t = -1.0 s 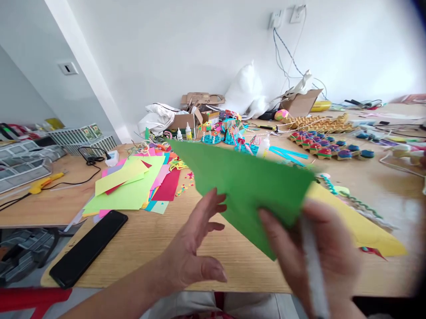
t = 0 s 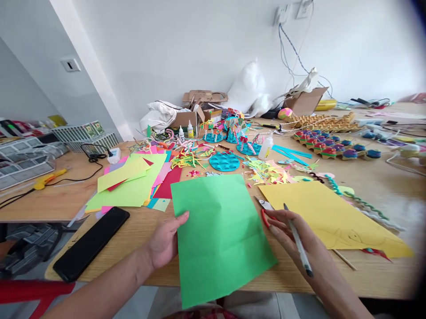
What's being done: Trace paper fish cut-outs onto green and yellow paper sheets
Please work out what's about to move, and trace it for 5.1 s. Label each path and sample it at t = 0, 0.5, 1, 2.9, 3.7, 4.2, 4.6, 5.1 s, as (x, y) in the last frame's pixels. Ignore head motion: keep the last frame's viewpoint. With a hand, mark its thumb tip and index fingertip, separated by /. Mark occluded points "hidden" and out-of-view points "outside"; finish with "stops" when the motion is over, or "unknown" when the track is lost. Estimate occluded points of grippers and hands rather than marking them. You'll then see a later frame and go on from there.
green paper sheet: (221, 236) (232, 236) (224, 227) stops
clear pen with black ends: (298, 241) (284, 240) (273, 234) (270, 243) (271, 244) (278, 241) (272, 240) (283, 265)
long white paper fish cut-out: hidden hidden hidden (221, 176) (220, 176) (224, 170) (234, 209) (235, 233)
left hand: (194, 213)/(203, 213) (201, 219)/(196, 201) (196, 216)/(204, 199) (217, 184)/(221, 184) (219, 173)/(223, 175) (221, 168)/(218, 166) (225, 211)/(221, 204) (230, 238)/(221, 229)
right hand: (267, 226)/(268, 216) (265, 233)/(266, 219) (263, 227)/(259, 215) (258, 226)/(250, 223) (258, 226)/(250, 225) (263, 222)/(258, 218) (253, 228)/(253, 214) (255, 244)/(251, 236)

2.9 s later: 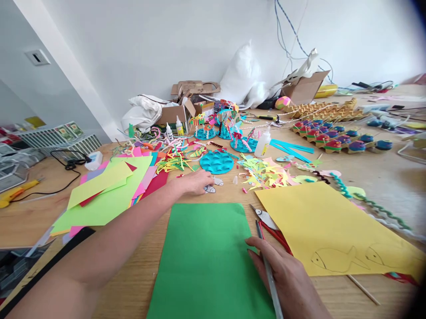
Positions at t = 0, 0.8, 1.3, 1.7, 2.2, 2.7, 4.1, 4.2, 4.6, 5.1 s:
clear pen with black ends: (270, 275) (270, 274) (279, 271) (272, 281) (287, 318) outside (288, 316) stops
long white paper fish cut-out: (212, 182) (211, 181) (213, 177) (223, 231) (224, 265) (248, 288) (238, 278) stops
left hand: (207, 191)/(213, 190) (209, 178)/(214, 180) (208, 175)/(204, 173) (211, 237)/(206, 226) (215, 281)/(207, 260) outside/(241, 292) (218, 305)/(240, 288) (219, 304)/(239, 287) (220, 309)/(234, 283) (219, 307)/(236, 286)
right hand: (254, 250)/(244, 245) (254, 250)/(244, 245) (260, 244)/(254, 236) (247, 260)/(246, 240) (250, 282)/(244, 270) (278, 303)/(270, 290) (263, 285)/(253, 279) stops

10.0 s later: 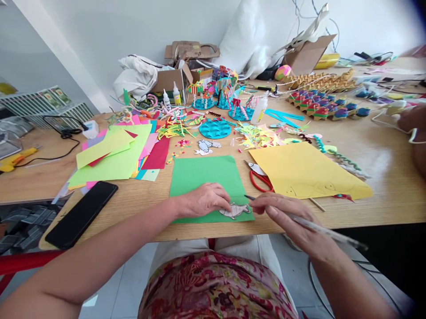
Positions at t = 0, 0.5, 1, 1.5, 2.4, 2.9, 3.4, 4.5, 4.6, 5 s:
clear pen with black ends: (306, 223) (265, 203) (262, 205) (258, 207) (261, 212) (283, 201) (273, 218) (268, 212) (267, 210) (266, 208)
left hand: (227, 208)/(232, 213) (226, 212)/(229, 213) (226, 212)/(229, 213) (226, 213)/(229, 214) (226, 213)/(229, 213) (226, 210)/(231, 212) (228, 209)/(231, 212) (242, 235)/(243, 228) (243, 235)/(244, 227) (247, 237)/(246, 228)
right hand: (263, 208)/(249, 211) (241, 215)/(239, 217) (239, 217)/(239, 219) (235, 216)/(232, 220) (236, 218)/(234, 222) (249, 204)/(251, 210) (243, 205)/(241, 206) (239, 204)/(238, 206) (239, 204)/(237, 205) (236, 204)/(235, 206)

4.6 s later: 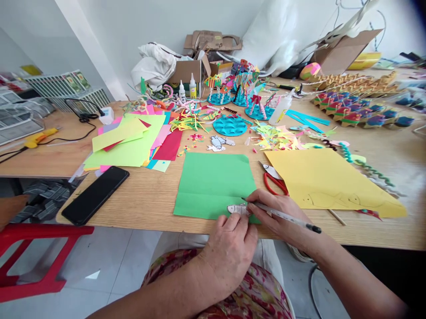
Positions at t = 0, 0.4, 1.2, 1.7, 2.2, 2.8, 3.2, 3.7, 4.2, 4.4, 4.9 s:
clear pen with black ends: (281, 215) (280, 212) (259, 198) (258, 197) (261, 196) (274, 196) (273, 198) (275, 199) (280, 204) (280, 213) (283, 218)
left hand: (252, 236)/(253, 229) (255, 239)/(255, 230) (256, 243)/(254, 233) (256, 243)/(255, 235) (256, 242)/(254, 233) (253, 235)/(252, 226) (248, 234)/(249, 222) (248, 233)/(251, 219) stops
right hand: (250, 205)/(247, 206) (247, 204)/(246, 206) (235, 210)/(235, 214) (234, 208)/(235, 213) (235, 204)/(236, 209) (248, 205)/(249, 208) (248, 205)/(249, 208) (250, 204)/(252, 207) (255, 204)/(255, 209) (255, 206)/(254, 210) (254, 208)/(254, 214)

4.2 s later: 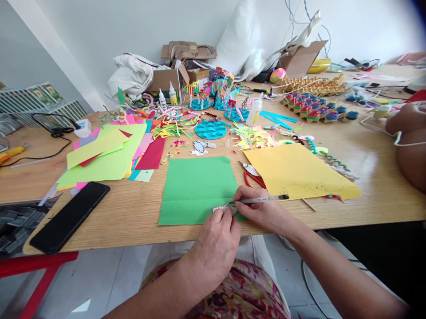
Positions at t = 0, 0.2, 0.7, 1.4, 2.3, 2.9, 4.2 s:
clear pen with black ends: (258, 200) (259, 208) (261, 213) (262, 210) (266, 210) (270, 206) (278, 219)
left hand: (235, 232)/(235, 220) (236, 233)/(236, 221) (237, 233)/(236, 217) (236, 234)/(236, 219) (236, 232)/(236, 220) (239, 235)/(238, 226) (243, 235)/(244, 213)
right hand: (236, 203)/(237, 208) (237, 205)/(236, 209) (236, 207)/(237, 213) (237, 205)/(236, 209) (240, 207)/(242, 212) (244, 205)/(247, 212) (251, 209)/(251, 215)

